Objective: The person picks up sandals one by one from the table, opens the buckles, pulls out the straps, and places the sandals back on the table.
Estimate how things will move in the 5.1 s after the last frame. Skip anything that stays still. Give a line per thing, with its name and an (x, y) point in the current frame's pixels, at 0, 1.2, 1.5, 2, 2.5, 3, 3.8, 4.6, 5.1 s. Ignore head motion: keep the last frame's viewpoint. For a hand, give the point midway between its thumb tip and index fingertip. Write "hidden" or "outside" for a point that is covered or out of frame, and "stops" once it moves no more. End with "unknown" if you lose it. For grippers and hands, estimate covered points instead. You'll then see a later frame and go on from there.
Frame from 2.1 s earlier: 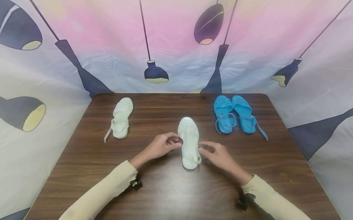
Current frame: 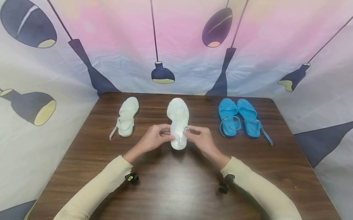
white sandal: (178, 123) (149, 113) stops
white sandal: (127, 117) (127, 117) (127, 117) (127, 117) (127, 117) (127, 117) (119, 112) (148, 110) (168, 114)
left hand: (170, 134) (124, 112) (115, 114) (114, 119) (115, 120) (114, 119) (105, 114) (133, 112) (155, 118)
right hand: (180, 130) (149, 116) (148, 117) (146, 118) (144, 118) (148, 116) (143, 110) (148, 111) (166, 118)

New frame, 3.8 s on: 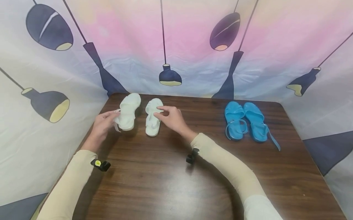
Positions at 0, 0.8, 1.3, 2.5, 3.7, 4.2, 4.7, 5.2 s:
white sandal: (128, 112) (155, 110) (174, 114) (197, 136) stops
left hand: (114, 113) (140, 112) (161, 118) (188, 138) (186, 145) stops
right hand: (150, 111) (155, 112) (172, 119) (198, 138) (193, 136) (186, 143) stops

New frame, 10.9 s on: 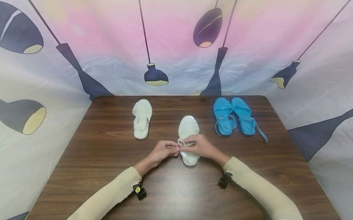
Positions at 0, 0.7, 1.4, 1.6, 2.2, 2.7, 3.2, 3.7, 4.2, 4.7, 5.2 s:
left hand: (175, 149) (176, 148) (175, 146) (176, 145) (179, 142) (178, 138) (165, 147) (166, 151) (179, 142) (183, 146) (182, 145)
right hand: (177, 148) (177, 148) (177, 148) (177, 148) (178, 150) (178, 148) (179, 147) (181, 143) (184, 141) (184, 144) (186, 144)

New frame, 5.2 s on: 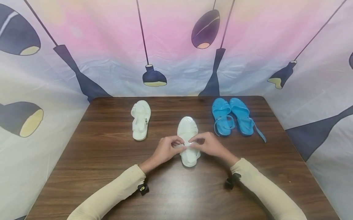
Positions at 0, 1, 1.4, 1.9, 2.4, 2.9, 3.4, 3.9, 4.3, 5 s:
right hand: (185, 145) (181, 144) (185, 144) (190, 143) (187, 135) (181, 143) (183, 146) (183, 145) (184, 144) (188, 143)

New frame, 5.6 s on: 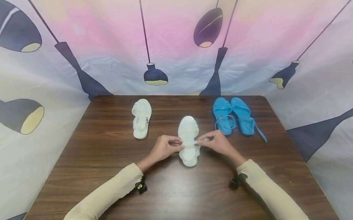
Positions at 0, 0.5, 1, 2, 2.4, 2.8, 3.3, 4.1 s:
white sandal: (189, 141) (189, 141) (189, 141) (189, 141) (189, 141) (189, 141) (186, 137) (169, 120)
left hand: (179, 146) (179, 145) (178, 144) (179, 148) (179, 147) (180, 148) (176, 143) (160, 124)
right hand: (194, 142) (194, 138) (186, 131) (194, 146) (191, 147) (189, 147) (187, 142) (170, 124)

